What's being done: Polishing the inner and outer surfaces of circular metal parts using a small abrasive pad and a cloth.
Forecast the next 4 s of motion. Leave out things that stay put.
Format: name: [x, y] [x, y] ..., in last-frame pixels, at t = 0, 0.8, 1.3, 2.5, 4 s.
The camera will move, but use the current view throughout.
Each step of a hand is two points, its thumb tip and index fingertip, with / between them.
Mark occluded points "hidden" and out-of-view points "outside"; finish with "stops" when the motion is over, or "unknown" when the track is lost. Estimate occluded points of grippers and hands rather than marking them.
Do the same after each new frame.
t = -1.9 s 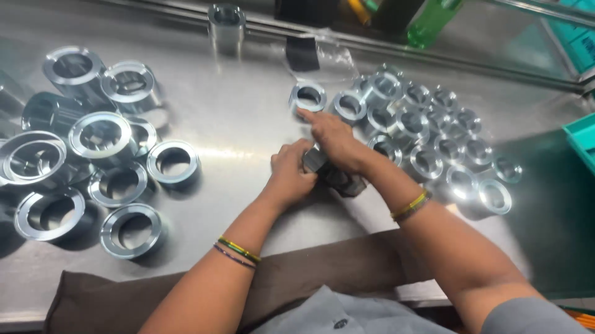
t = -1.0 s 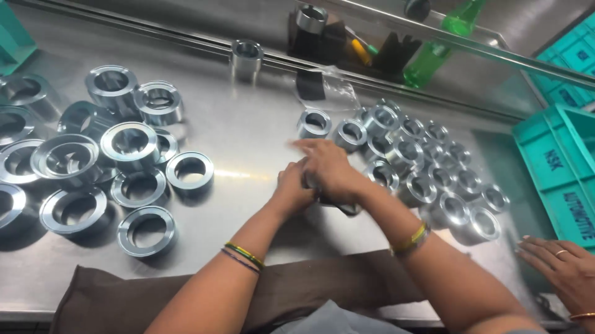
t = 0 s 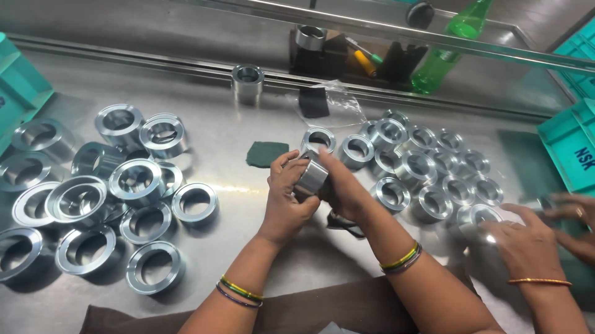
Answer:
green abrasive pad: [267, 153] [267, 153] [267, 153] [335, 183] hidden
shiny steel ring: [311, 177] [315, 174] [307, 170] [310, 195] [304, 202]
left hand: [314, 195]/[311, 166] [317, 198]/[313, 166] [311, 191]/[307, 160] [314, 213]/[311, 199] [308, 207]/[316, 183]
right hand: [311, 162]/[304, 150] [318, 168]/[307, 157] [320, 164]/[311, 151] [325, 150]/[315, 170] [301, 184]/[289, 157]

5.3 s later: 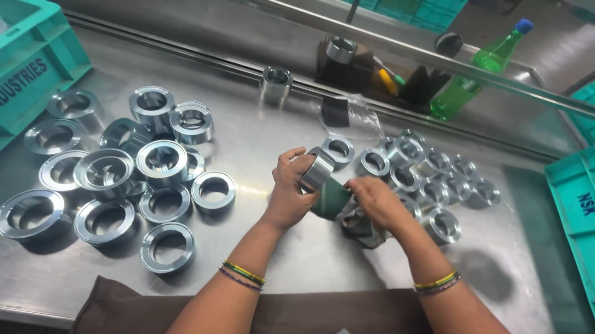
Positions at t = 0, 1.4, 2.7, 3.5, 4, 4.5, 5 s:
green abrasive pad: [331, 199] [239, 125] stops
stained crumpled cloth: [361, 225] [361, 225] [361, 225] [362, 226] [332, 258] stops
shiny steel ring: [317, 171] [326, 173] [404, 213] [412, 220] stops
shiny steel ring: [214, 194] [214, 194] [216, 190] [264, 177] [316, 172] [335, 188] [339, 190]
left hand: [322, 191]/[321, 166] [330, 197]/[323, 164] [294, 178]/[268, 168] [285, 190]/[273, 180] [322, 189]/[315, 171] [328, 214]/[333, 180] [333, 215]/[339, 181]
right hand: [354, 182]/[348, 187] [334, 163]/[323, 151] [391, 202]/[405, 194] [363, 242]/[360, 216] [345, 197]/[347, 175] [346, 176]/[332, 169] [349, 180]/[336, 173]

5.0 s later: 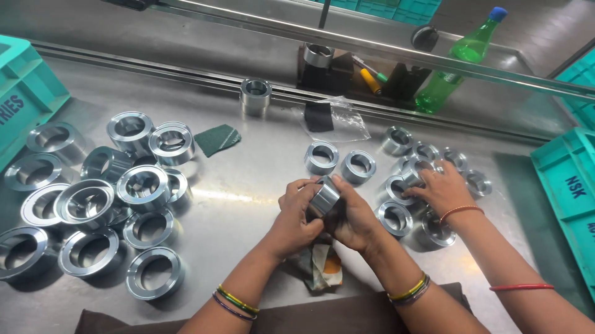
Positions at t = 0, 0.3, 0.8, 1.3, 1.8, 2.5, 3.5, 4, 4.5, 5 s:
green abrasive pad: [217, 139] [217, 139] [217, 139] [217, 139] [217, 139] [217, 139] [217, 139] [271, 157] [323, 174] hidden
shiny steel ring: [324, 197] [320, 196] [303, 188] [330, 210] [393, 198] stops
shiny steel ring: [143, 187] [143, 187] [143, 187] [131, 191] [233, 166] [327, 194] [241, 163] [231, 166] [287, 191] [309, 207]
left hand: [319, 223]/[322, 188] [319, 221]/[321, 186] [272, 175]/[291, 183] [191, 171]/[158, 166] [237, 170]/[232, 167] [323, 218]/[324, 192] [266, 169]/[246, 165] [245, 168]/[226, 161] [292, 202]/[283, 192] [310, 225]/[310, 199]
right hand: [330, 187]/[318, 179] [329, 191]/[318, 176] [326, 185]/[315, 190] [327, 231]/[334, 219] [341, 199]/[338, 192] [341, 170]/[311, 185] [290, 171]/[289, 158] [230, 202]/[228, 183] [330, 161]/[320, 156] [295, 175]/[288, 180]

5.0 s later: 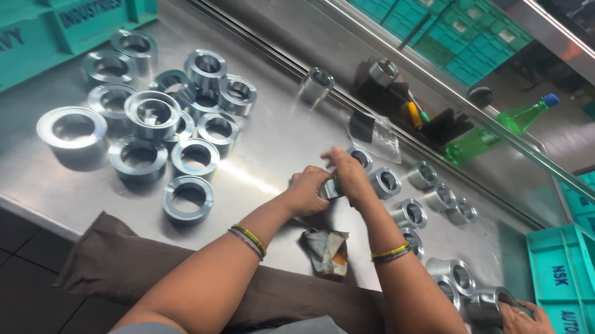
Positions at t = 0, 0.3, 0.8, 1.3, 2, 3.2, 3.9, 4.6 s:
green abrasive pad: hidden hidden hidden hidden [342, 197] [295, 125] stops
shiny steel ring: [331, 188] [330, 194] [331, 194] [333, 189] [315, 161] [345, 176] [341, 172] [322, 185]
left hand: [326, 204]/[333, 182] [330, 203]/[338, 190] [332, 202]/[339, 191] [331, 197]/[335, 187] [329, 180]/[328, 168] [337, 198]/[347, 168] [342, 182]/[343, 167] [311, 143]/[308, 147]
right hand: [334, 153]/[322, 158] [336, 162]/[319, 160] [331, 164]/[320, 157] [328, 161]/[323, 149] [352, 173]/[354, 167] [359, 170]/[341, 164] [363, 167]/[342, 168] [325, 196]/[328, 191]

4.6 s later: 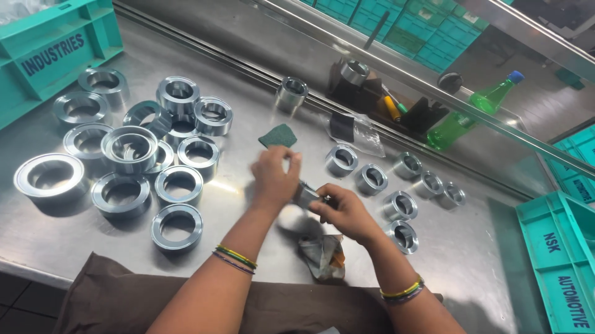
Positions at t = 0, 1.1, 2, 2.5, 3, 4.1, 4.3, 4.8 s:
shiny steel ring: [308, 196] [376, 192] [385, 198] stops
shiny steel ring: [198, 154] [272, 164] [326, 184] [325, 184] [329, 183] [330, 182] [329, 182] [325, 184]
shiny steel ring: [342, 160] [383, 173] [394, 175] stops
left hand: [293, 154]/[290, 159] [289, 175]/[281, 170] [331, 207]/[334, 188] [334, 201]/[334, 183] [328, 181]/[332, 182] [322, 181]/[331, 180] [321, 179]/[329, 181] [316, 174]/[326, 183]
right hand: [313, 206]/[315, 200] [375, 208]/[382, 191] [351, 177]/[321, 180] [349, 179]/[322, 179] [348, 180]/[326, 181] [323, 199]/[343, 172] [321, 200]/[342, 173] [313, 204]/[339, 176]

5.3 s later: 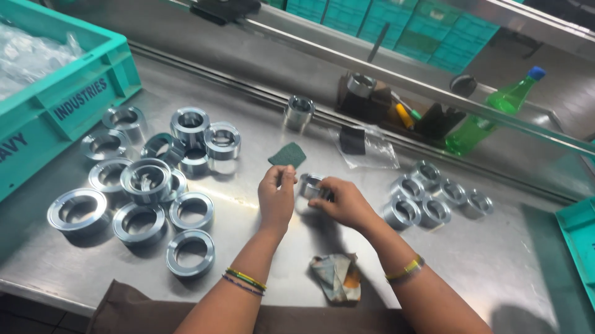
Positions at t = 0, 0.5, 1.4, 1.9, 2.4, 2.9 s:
shiny steel ring: [313, 187] [316, 127] stops
shiny steel ring: [222, 140] [222, 140] [324, 188] [325, 201] [306, 191] [298, 181]
left hand: [290, 167]/[294, 176] [304, 178]/[299, 172] [327, 207]/[326, 187] [328, 216]/[335, 192] [324, 205]/[313, 179] [320, 198]/[311, 188]
right hand: [312, 202]/[318, 191] [247, 147]/[234, 134] [356, 172]/[332, 179] [347, 178]/[325, 183] [359, 203]/[360, 197] [425, 203]/[405, 197]

